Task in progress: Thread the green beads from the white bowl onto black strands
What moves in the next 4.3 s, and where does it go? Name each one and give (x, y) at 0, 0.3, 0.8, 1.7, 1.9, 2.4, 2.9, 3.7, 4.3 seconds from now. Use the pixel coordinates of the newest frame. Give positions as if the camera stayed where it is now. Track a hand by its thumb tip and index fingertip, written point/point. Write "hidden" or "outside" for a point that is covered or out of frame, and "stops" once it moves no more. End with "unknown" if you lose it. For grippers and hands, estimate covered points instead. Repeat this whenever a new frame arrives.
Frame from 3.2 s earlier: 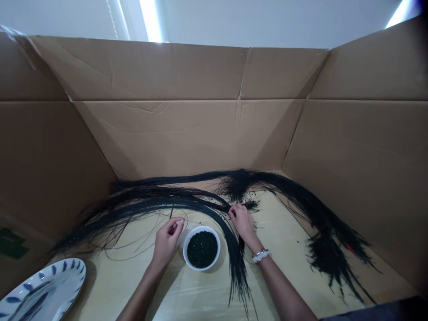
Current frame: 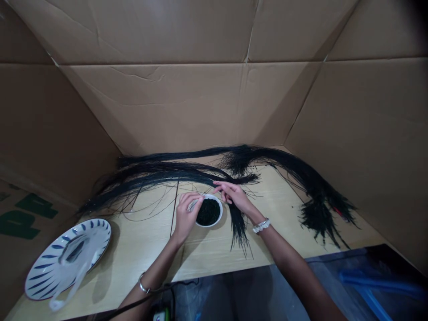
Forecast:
thin black strand: (204, 196) (210, 200) (202, 200) (209, 203) (209, 203) (207, 204) (207, 204) (198, 199) (192, 187)
left hand: (202, 199)/(204, 200) (208, 203)/(210, 203) (202, 201)/(204, 200) (211, 205)/(210, 208) (210, 206)/(210, 208) (209, 204)/(209, 207) (208, 204)/(208, 208) (200, 198)/(198, 202) (192, 186)/(189, 190)
right hand: (220, 186)/(212, 184) (224, 182)/(221, 188) (198, 218)/(200, 222) (212, 200)/(204, 200) (211, 200)/(204, 200) (209, 204)/(203, 205) (210, 205)/(201, 207) (212, 201)/(208, 201) (207, 212)/(206, 211)

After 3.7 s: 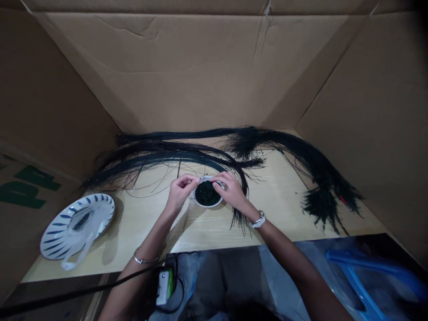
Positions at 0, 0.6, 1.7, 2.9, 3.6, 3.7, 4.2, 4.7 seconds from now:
thin black strand: (200, 180) (194, 167) (199, 178) (203, 182) stops
left hand: (202, 180)/(199, 183) (194, 167)/(190, 171) (200, 178)/(198, 180) (206, 184)/(202, 185) stops
right hand: (213, 183)/(209, 183) (208, 194)/(207, 193) (209, 180)/(208, 181) (209, 180)/(210, 177) (210, 180)/(210, 177) (210, 181)/(210, 177) (209, 182)/(210, 179) (209, 182)/(207, 180)

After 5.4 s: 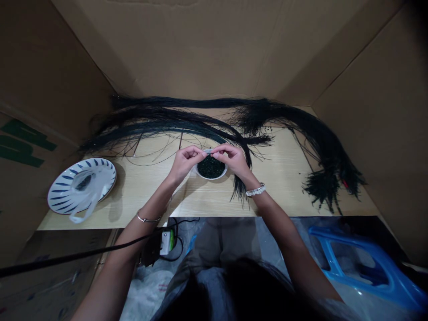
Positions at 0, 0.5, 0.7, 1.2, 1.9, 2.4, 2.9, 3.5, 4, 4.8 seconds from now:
left hand: (210, 154)/(204, 158) (210, 154)/(205, 157) (209, 154)/(205, 156) (201, 158)/(200, 143) (210, 157)/(207, 158) stops
right hand: (212, 155)/(210, 153) (212, 153)/(208, 151) (211, 154)/(211, 157) (212, 153)/(212, 157) (211, 156)/(211, 159) (214, 158)/(211, 159) (212, 165)/(211, 165) (212, 159)/(210, 157) (215, 156)/(212, 152) (214, 158)/(211, 154)

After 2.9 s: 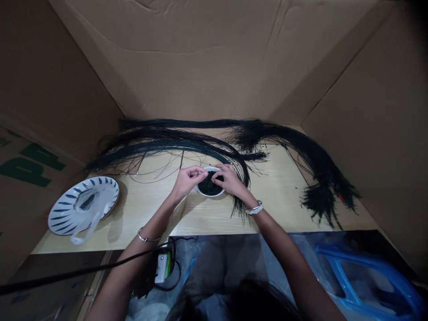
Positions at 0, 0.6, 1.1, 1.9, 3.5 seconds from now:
right hand: (212, 181)/(211, 181) (212, 176)/(210, 174) (215, 173)/(212, 169) (214, 175)/(211, 171) (213, 173)/(210, 173)

